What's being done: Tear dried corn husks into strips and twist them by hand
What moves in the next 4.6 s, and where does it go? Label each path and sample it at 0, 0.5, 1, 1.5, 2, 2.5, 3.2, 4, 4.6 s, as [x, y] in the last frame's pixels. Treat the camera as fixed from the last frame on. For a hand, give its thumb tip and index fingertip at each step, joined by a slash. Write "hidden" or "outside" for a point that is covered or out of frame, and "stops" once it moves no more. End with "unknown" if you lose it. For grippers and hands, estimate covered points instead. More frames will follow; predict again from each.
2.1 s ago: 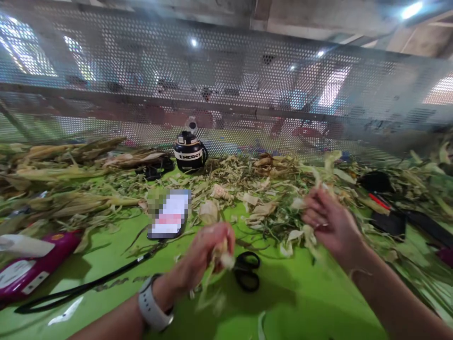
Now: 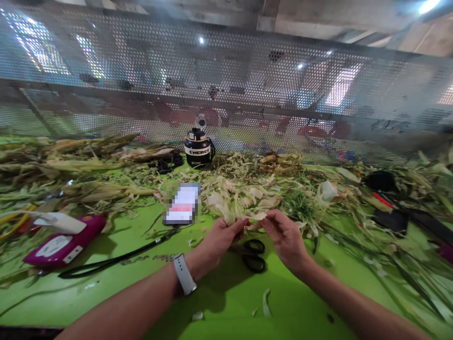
bunch of pale corn husk strips: [239, 215] [246, 216] [250, 226] [249, 232] [251, 232] [252, 235] [255, 241] [255, 237] [259, 232]
left hand: [252, 218]/[246, 230] [251, 221]/[256, 230] [264, 240]/[261, 265] [248, 221]/[254, 225] [256, 230]/[257, 234] [256, 233]/[258, 235] [261, 248]/[264, 247] [262, 242]/[264, 245] [257, 233]/[265, 234]
right hand: [260, 221]/[256, 225] [259, 215]/[260, 224] [254, 221]/[253, 232] [254, 221]/[256, 231] [252, 221]/[255, 227] [251, 224]/[258, 219] [252, 224]/[249, 220] [254, 225]/[253, 229] [257, 221]/[262, 224]

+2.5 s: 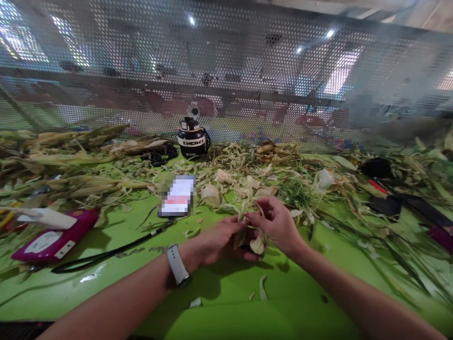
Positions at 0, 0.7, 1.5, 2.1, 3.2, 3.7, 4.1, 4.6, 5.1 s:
bunch of pale corn husk strips: [249, 225] [252, 231] [252, 226] [256, 222] [260, 217] [261, 206] [252, 206] [256, 201] [238, 239]
left hand: [253, 222]/[254, 224] [258, 237]/[261, 236] [258, 231]/[261, 234] [254, 223]/[262, 223] [251, 235]/[258, 244] [248, 217]/[244, 233] [246, 219]/[241, 230] [245, 214]/[243, 227] unknown
right hand: [247, 214]/[255, 209] [249, 213]/[245, 210] [250, 215]/[249, 218] [254, 210]/[258, 214] [250, 216]/[249, 223] [289, 175]/[288, 191] [255, 211]/[253, 206] [275, 187]/[273, 198] [242, 251]/[227, 232]

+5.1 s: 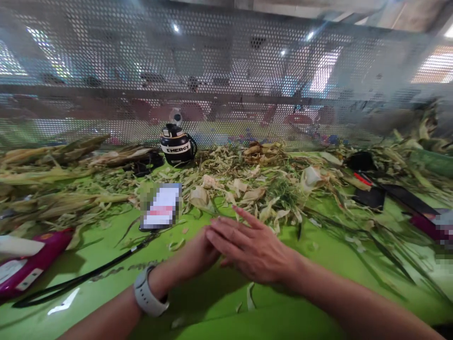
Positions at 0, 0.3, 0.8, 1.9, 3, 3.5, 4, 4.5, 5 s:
bunch of pale corn husk strips: [221, 247] [229, 238] [229, 237] [222, 200] [238, 226] [237, 222] [236, 222] [236, 214] [244, 214]
right hand: [225, 261]/[209, 242] [232, 242]/[230, 238] [247, 235]/[248, 245] [229, 221]/[226, 229] [238, 211]/[247, 223] [241, 209]/[249, 221] [242, 208]/[249, 221] [237, 218]/[242, 230] [234, 226]/[236, 219]

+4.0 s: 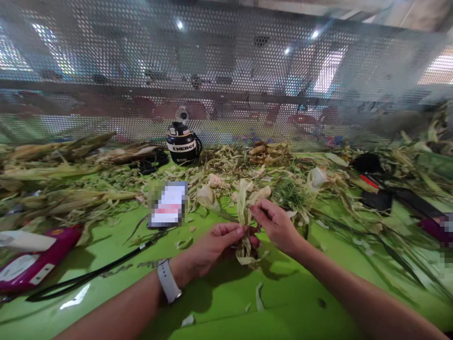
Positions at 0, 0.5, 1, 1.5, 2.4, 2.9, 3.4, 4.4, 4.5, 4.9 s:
bunch of pale corn husk strips: [244, 222] [245, 214] [253, 214] [252, 216] [245, 216] [253, 215] [257, 214] [251, 206] [236, 201] [219, 184]
left hand: [247, 231]/[253, 237] [251, 237]/[253, 246] [251, 240]/[251, 255] [251, 239]/[253, 254] [249, 229]/[249, 238] [248, 231]/[252, 240] [248, 236]/[250, 249] [242, 226]/[245, 239] [235, 216]/[237, 224] [222, 201]/[224, 203]
right hand: [251, 208]/[258, 221] [246, 218]/[250, 230] [244, 226]/[244, 219] [247, 221]/[242, 207] [244, 219]/[241, 233] [249, 218]/[247, 231] [251, 219]/[251, 231] [252, 215]/[249, 225] [257, 205]/[253, 212] [269, 170]/[264, 169]

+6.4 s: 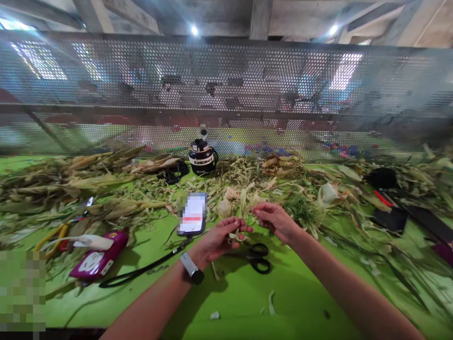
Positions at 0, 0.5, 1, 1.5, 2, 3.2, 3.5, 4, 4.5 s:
bunch of pale corn husk strips: [245, 210] [247, 210] [249, 207] [249, 209] [246, 206] [250, 208] [251, 209] [253, 198] [247, 206]
left hand: [243, 223]/[243, 224] [245, 225]/[245, 227] [244, 228]/[246, 229] [243, 225]/[244, 229] [240, 219]/[238, 227] [242, 218]/[240, 229] [233, 229]/[239, 234] [246, 214]/[245, 225] [228, 217]/[236, 217]
right hand: [253, 212]/[254, 212] [250, 220]/[251, 220] [251, 219]/[252, 220] [263, 208]/[259, 206] [265, 214]/[267, 219] [256, 227]/[257, 238] [251, 241]/[256, 250] [245, 210]/[251, 216] [246, 213]/[252, 223]

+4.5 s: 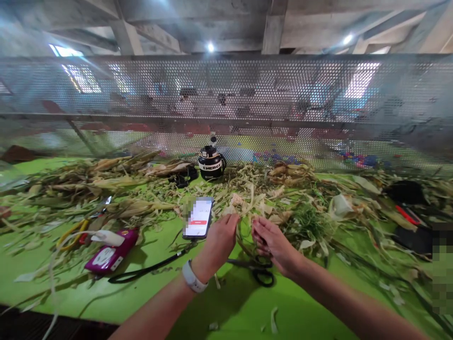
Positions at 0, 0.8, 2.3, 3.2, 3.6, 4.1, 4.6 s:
bunch of pale corn husk strips: [251, 213] [252, 211] [250, 216] [248, 235] [248, 231] [246, 241] [247, 242]
left hand: [233, 224]/[240, 225] [242, 222]/[243, 228] [250, 229]/[254, 227] [247, 244]/[252, 242] [244, 242]/[249, 241] [248, 242]/[249, 248] [251, 246]/[251, 251]
right hand: [250, 221]/[256, 232] [251, 219]/[257, 229] [254, 218]/[257, 224] [254, 236]/[263, 242] [252, 232]/[261, 237] [251, 238]/[258, 244] [244, 230]/[251, 235]

